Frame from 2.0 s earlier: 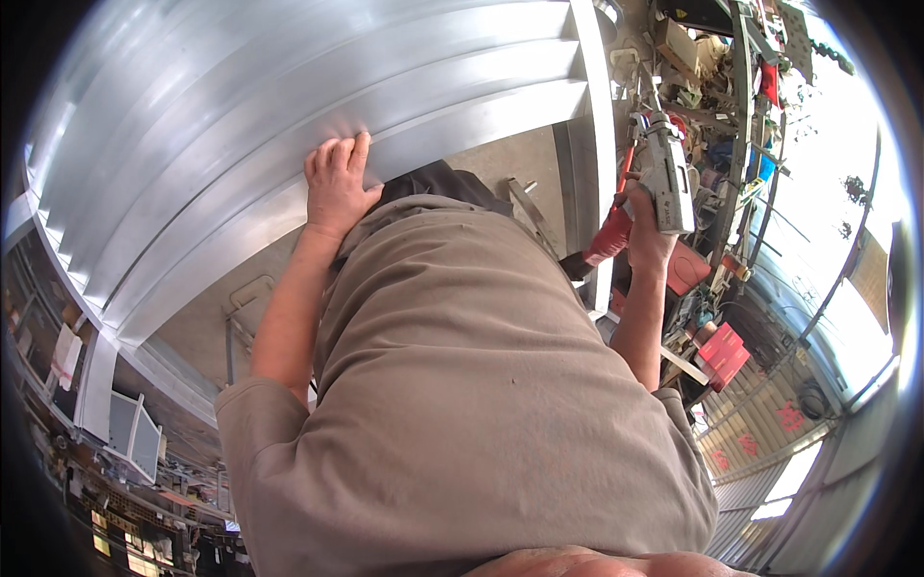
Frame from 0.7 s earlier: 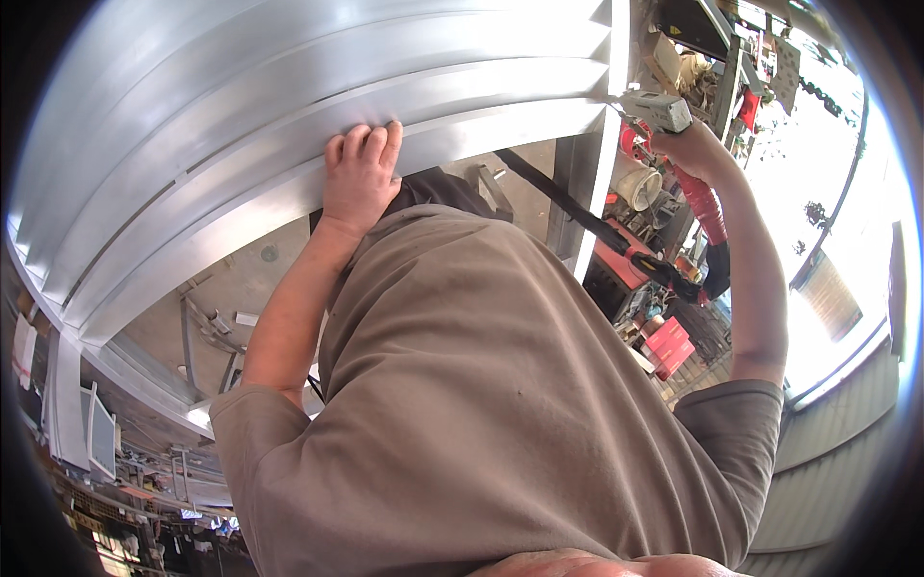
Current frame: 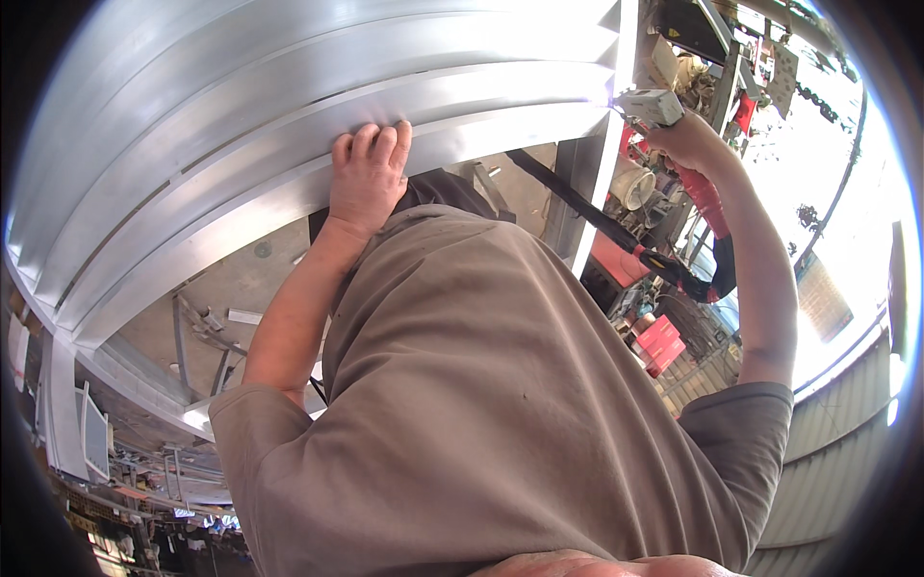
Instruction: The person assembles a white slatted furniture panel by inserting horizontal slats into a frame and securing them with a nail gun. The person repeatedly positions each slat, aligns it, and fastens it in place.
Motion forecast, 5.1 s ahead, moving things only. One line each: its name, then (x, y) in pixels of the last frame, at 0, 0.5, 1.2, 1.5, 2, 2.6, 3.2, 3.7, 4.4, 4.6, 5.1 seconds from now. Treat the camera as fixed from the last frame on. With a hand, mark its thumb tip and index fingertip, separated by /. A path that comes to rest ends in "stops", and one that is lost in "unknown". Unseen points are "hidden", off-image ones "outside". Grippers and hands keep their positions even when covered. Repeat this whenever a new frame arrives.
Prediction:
gray gun tool with red handle and black hose: (651, 110) (648, 106) (651, 110) (706, 124) (682, 166) (625, 162) (604, 148) (658, 179) hidden hidden hidden
left hand: (402, 179)/(411, 125) (401, 175)/(412, 125) (401, 175)/(412, 125) (401, 175)/(410, 124) (394, 179)/(397, 122) (383, 183)/(383, 132) (348, 166)/(306, 137) (168, 198)/(131, 208) (111, 223)/(109, 206) (58, 236)/(64, 206) unknown
right hand: (644, 133)/(639, 115) (645, 135)/(648, 132) (650, 138)/(648, 127) (694, 150)/(695, 148) (661, 172)/(659, 173) (609, 166)/(606, 167) (591, 153)/(590, 152) (630, 151)/(640, 154) unknown

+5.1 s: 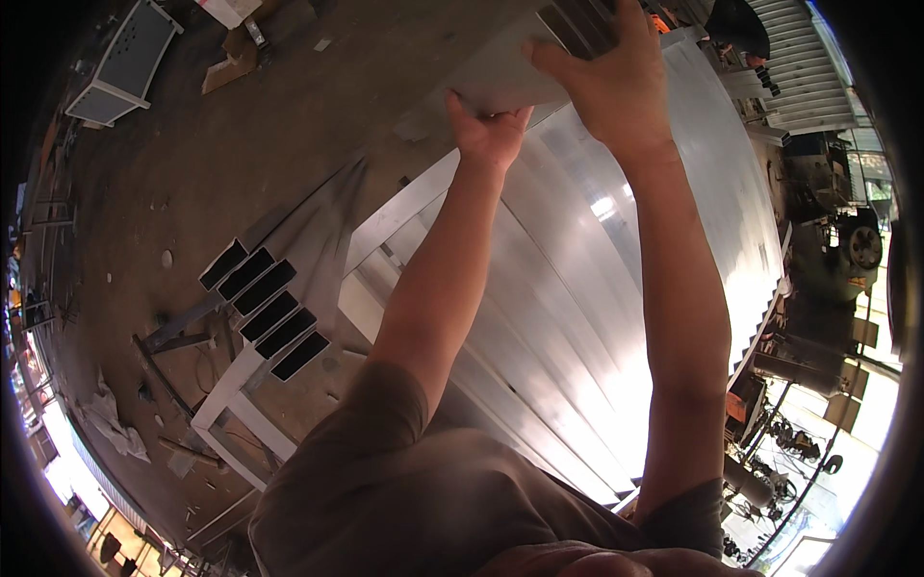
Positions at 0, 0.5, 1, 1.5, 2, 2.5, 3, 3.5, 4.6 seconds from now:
long silver metal slat: (505, 79) (662, 269) (554, 348) (551, 353) (566, 407) (530, 458) (469, 423) (449, 422) (492, 467)
long silver metal slat: (494, 61) (685, 244) (574, 333) (569, 337) (576, 384) (584, 358) stops
left hand: (451, 80)/(495, 59) (499, 110)/(532, 100) (568, 309)/(553, 290) (556, 317)/(534, 319) (532, 352)/(579, 330) (527, 472)/(575, 467) (515, 506)/(536, 485) (484, 478)/(486, 461) (473, 467)/(478, 446)
right hand: (545, 52)/outside (777, 451)/(783, 438) (648, 476)/(646, 468) (632, 470)/(630, 461) (623, 475)/(625, 475) (606, 555)/(607, 553) (580, 536)/(580, 525) (550, 523)/(550, 510) (552, 524)/(547, 510)

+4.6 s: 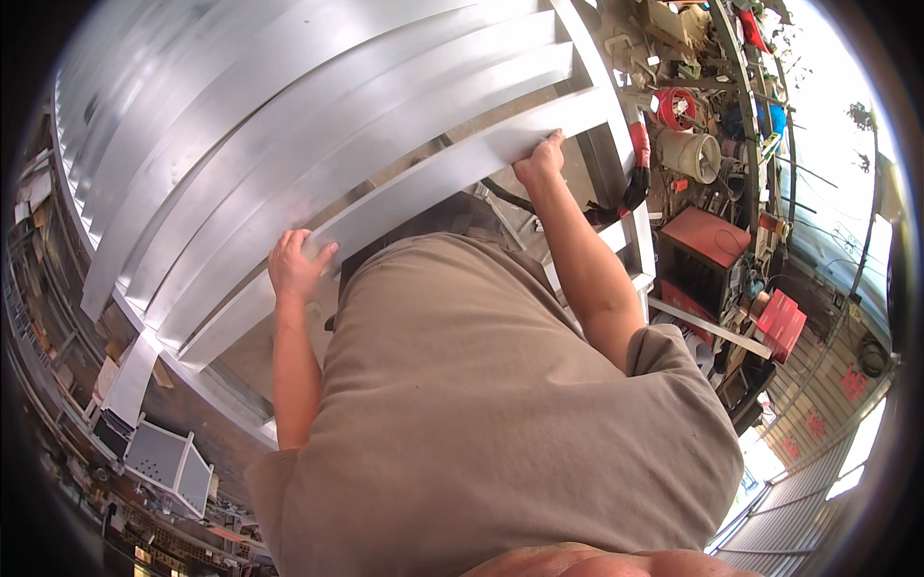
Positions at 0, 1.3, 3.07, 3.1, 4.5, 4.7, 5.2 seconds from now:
right hand: (560, 129)/(538, 127) (550, 117)/(528, 118) (551, 115)/(529, 115) (551, 115)/(529, 115) (553, 116)/(532, 114) (558, 118)/(549, 127) (626, 123)/(630, 136)

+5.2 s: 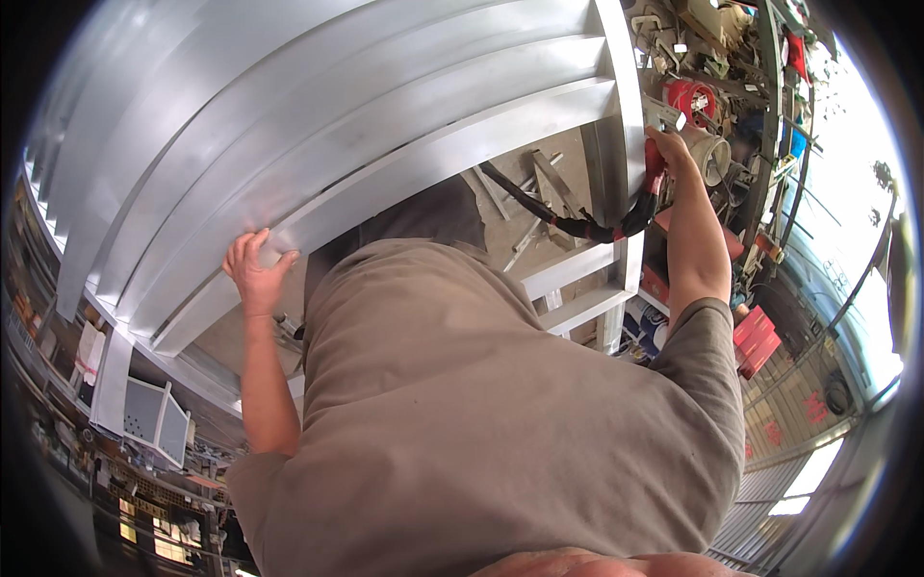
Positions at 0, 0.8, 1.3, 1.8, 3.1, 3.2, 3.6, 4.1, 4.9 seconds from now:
gray gun tool with red handle and black hose: (661, 121) (818, 172) (659, 67) (639, 61) (623, 57) (629, 57) (639, 62) (738, 121) (660, 142)
long silver metal slat: (378, 185) (380, 178) (391, 180) (392, 185) (396, 183) (396, 182) (397, 181) (379, 181) (338, 168)
left hand: (291, 255)/(265, 230) (296, 249)/(269, 226) (300, 248)/(274, 223) (301, 248)/(275, 224) (304, 248)/(276, 223) (304, 248)/(276, 223) (304, 247)/(276, 223) (294, 246)/(262, 221) (189, 121)/(164, 67)
right hand: (643, 127)/(645, 140) (788, 187)/(777, 173) (655, 103)/(669, 107) (632, 90)/(656, 93) (626, 96)/(642, 91) (639, 99)/(654, 96) (652, 102)/(666, 101) (715, 134)/(716, 137) (644, 139)/(643, 145)

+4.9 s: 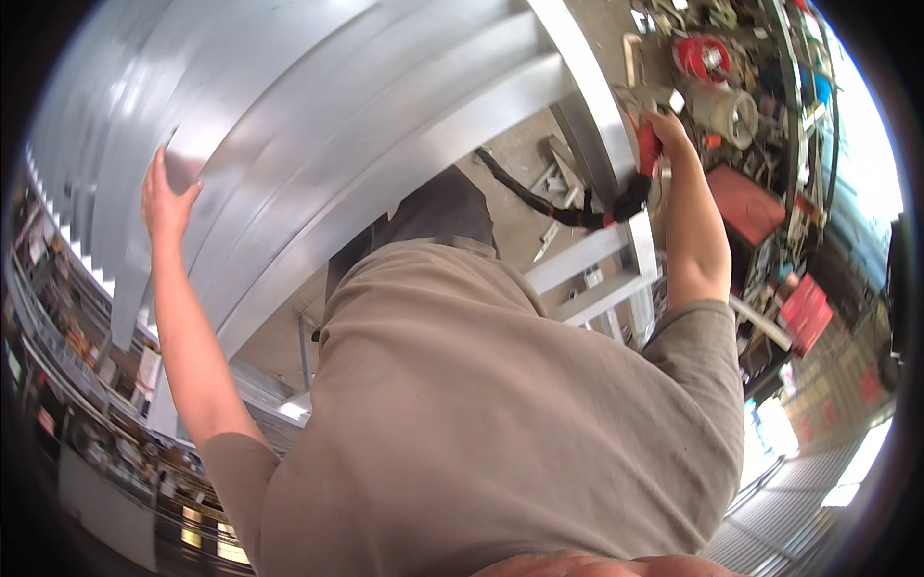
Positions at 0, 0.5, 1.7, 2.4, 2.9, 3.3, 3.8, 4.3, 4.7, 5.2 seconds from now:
long silver metal slat: (570, 261) (570, 261) (570, 261) (570, 261) (570, 261) (570, 261) (570, 261) (336, 387) (335, 394) (329, 404)
left hand: (193, 183)/(159, 147) (237, 279)/(224, 282) (391, 352)/(386, 345) (353, 382)/(352, 407) (357, 394)/(359, 413) (355, 398)/(357, 416) stops
right hand: (641, 107)/(643, 114) (593, 201)/(598, 183) (551, 243)/(551, 231) (555, 181)/(558, 169) (266, 308)/(275, 295) (262, 333)/(269, 336) (302, 320)/(306, 319) (313, 392)/(322, 380) (319, 404)/(324, 387) (315, 411)/(320, 395)

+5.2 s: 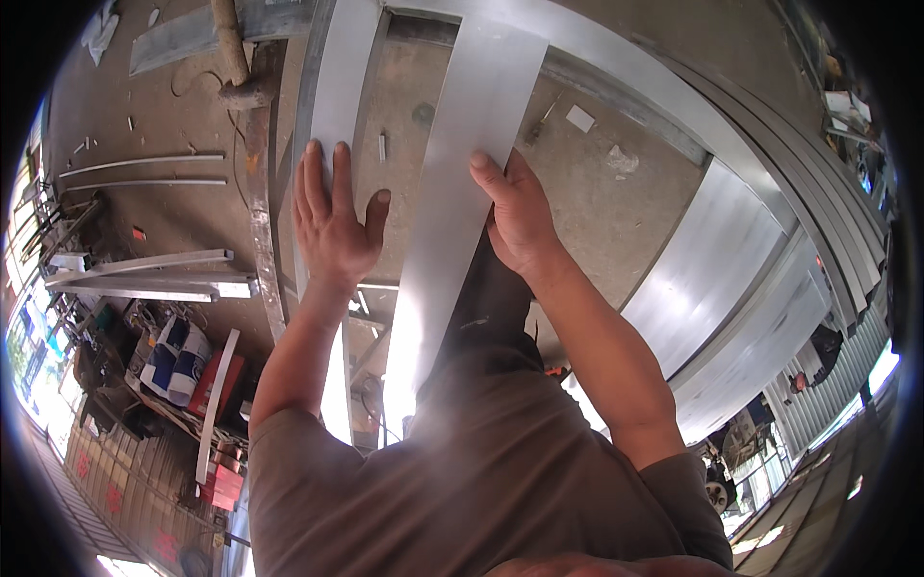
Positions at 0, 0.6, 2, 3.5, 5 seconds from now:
long silver metal slat: (453, 209) (729, 534) (563, 415) (513, 396) (513, 404)
left hand: (381, 191)/(341, 144) (370, 184)/(332, 138) (588, 461)/(602, 436) (553, 312)/(586, 306) (534, 345)/(561, 344)

